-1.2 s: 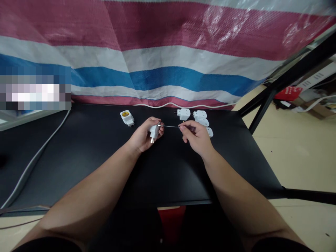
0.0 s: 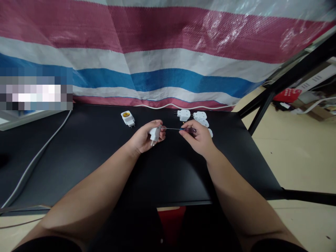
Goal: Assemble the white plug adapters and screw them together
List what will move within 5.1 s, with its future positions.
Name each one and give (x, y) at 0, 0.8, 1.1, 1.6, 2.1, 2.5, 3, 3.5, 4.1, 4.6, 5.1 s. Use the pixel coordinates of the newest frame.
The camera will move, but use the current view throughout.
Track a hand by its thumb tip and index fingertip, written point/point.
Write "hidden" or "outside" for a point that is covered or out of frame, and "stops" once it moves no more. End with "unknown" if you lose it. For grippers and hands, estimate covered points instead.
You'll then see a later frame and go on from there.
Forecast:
white plug adapter body: (154, 134) (164, 139) (164, 139) (170, 141) (172, 142) (173, 143) (174, 145) (174, 146) stops
small screwdriver: (181, 129) (186, 128) (187, 130) (188, 128) (191, 128) (191, 131) (190, 131) (189, 132) (193, 132) stops
left hand: (161, 124)/(161, 123) (169, 130)/(167, 129) (173, 137)/(166, 132) (176, 147)/(171, 139) (174, 148)/(180, 137) (175, 150)/(182, 140) (176, 154)/(182, 143) (176, 154)/(182, 144) (177, 157)/(184, 146) stops
right hand: (180, 131)/(181, 129) (188, 122)/(190, 127) (187, 124)/(190, 126) (192, 122)/(191, 121) (191, 125)/(192, 115) (187, 128)/(189, 124) (182, 130)/(193, 126) (191, 128)/(185, 125) (203, 121)/(191, 123) (207, 118)/(196, 127) (207, 120)/(195, 128)

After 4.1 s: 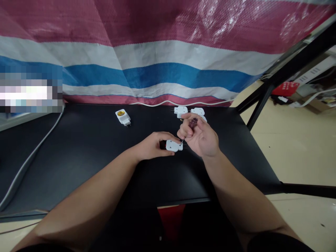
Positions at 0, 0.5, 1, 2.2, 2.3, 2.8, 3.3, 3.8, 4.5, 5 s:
small screwdriver: (190, 129) (191, 131) (191, 130) (176, 133) (178, 130) (181, 131) (175, 135) (172, 136) (177, 135) (178, 138)
left hand: (175, 154)/(182, 144) (175, 154)/(182, 144) (175, 154)/(182, 144) (172, 153)/(180, 144) (172, 152)/(181, 143) (173, 154)/(181, 146) (176, 154)/(179, 149) (175, 154)/(179, 149) (176, 155)/(176, 151) (176, 154)/(175, 151)
right hand: (199, 116)/(187, 119) (203, 113)/(192, 123) (203, 115)/(191, 124) (178, 114)/(175, 131) (182, 111)/(176, 131) (193, 113)/(186, 123) (178, 127)/(173, 131) (171, 135)/(173, 124) (181, 124)/(174, 128) (183, 126)/(174, 135)

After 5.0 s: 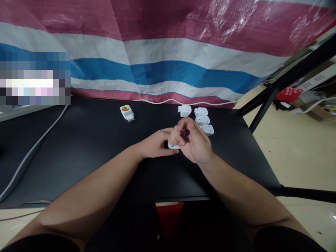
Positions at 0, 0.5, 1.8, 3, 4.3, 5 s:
white plug adapter body: (173, 146) (172, 146) (173, 146) (174, 146) (173, 139) (166, 128)
small screwdriver: (183, 134) (185, 137) (185, 137) (186, 133) (186, 136) (176, 142)
left hand: (179, 152)/(178, 148) (179, 152)/(179, 149) (179, 153)/(181, 149) (179, 153)/(177, 150) (172, 135)/(177, 136) (164, 126)/(168, 118)
right hand: (189, 122)/(179, 131) (191, 124)/(183, 133) (190, 124)/(175, 128) (195, 119)/(184, 137) (184, 116)/(182, 125) (171, 133)/(174, 134)

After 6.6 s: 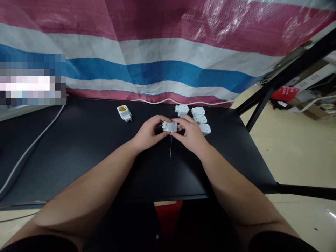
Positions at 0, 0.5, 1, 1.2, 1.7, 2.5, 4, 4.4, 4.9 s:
white plug adapter body: (169, 127) (169, 130) (166, 128) (161, 124) (158, 120) (169, 127) (166, 128) (165, 125) (166, 123)
white adapter back cover: (171, 126) (171, 129) (172, 126) (172, 126) (162, 139) stops
left hand: (169, 133)/(171, 123) (169, 135)/(172, 125) (168, 135)/(169, 125) (164, 129)/(163, 119) (160, 125)/(157, 112) (172, 137)/(170, 120) (171, 138)/(171, 124) (170, 134)/(167, 120) (170, 134)/(168, 119)
right hand: (171, 133)/(169, 122) (171, 137)/(172, 127) (172, 133)/(172, 122) (171, 134)/(170, 123) (165, 144)/(165, 139) (174, 127)/(170, 121) (173, 128)/(170, 124) (175, 128)/(173, 124) (172, 128)/(174, 127)

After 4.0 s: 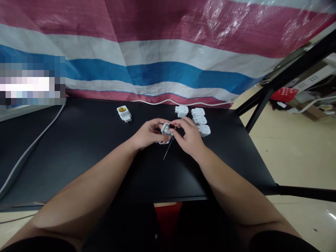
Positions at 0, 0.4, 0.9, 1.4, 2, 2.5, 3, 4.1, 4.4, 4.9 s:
white plug adapter body: (166, 129) (165, 125) (166, 124) (166, 126) (166, 126) (165, 125) (165, 128) (161, 122) (162, 120) (165, 126)
left hand: (171, 139)/(170, 124) (170, 135)/(167, 120) (170, 135)/(168, 120) (169, 135)/(168, 120) (169, 139)/(168, 121) (169, 137)/(168, 120) (171, 139)/(172, 120) (167, 131)/(164, 114) (166, 130)/(162, 113) (170, 136)/(169, 118)
right hand: (173, 128)/(170, 125) (175, 128)/(173, 125) (172, 128)/(174, 128) (170, 128)/(171, 123) (170, 129)/(175, 126) (171, 129)/(173, 129) (171, 129)/(168, 126) (177, 130)/(175, 131) (178, 133)/(178, 134) (174, 128)/(171, 127)

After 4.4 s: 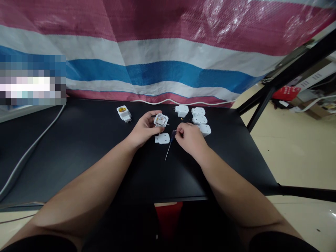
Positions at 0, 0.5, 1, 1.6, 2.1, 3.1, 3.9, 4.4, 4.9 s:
white plug adapter body: (161, 120) (165, 127) (163, 124) (160, 120) (165, 126) (152, 113) (160, 118) stops
left hand: (165, 130)/(161, 113) (169, 136)/(169, 118) (167, 133)/(165, 116) (165, 127)/(162, 113) (169, 133)/(169, 118) (154, 116)/(151, 107) (164, 126)/(161, 112) stops
right hand: (178, 134)/(178, 134) (173, 128)/(171, 127) (174, 129)/(172, 130) (171, 128)/(174, 130) (173, 127)/(171, 127) (179, 131)/(175, 131) (170, 131)/(171, 128) (169, 129)/(172, 124) (169, 130)/(172, 128)

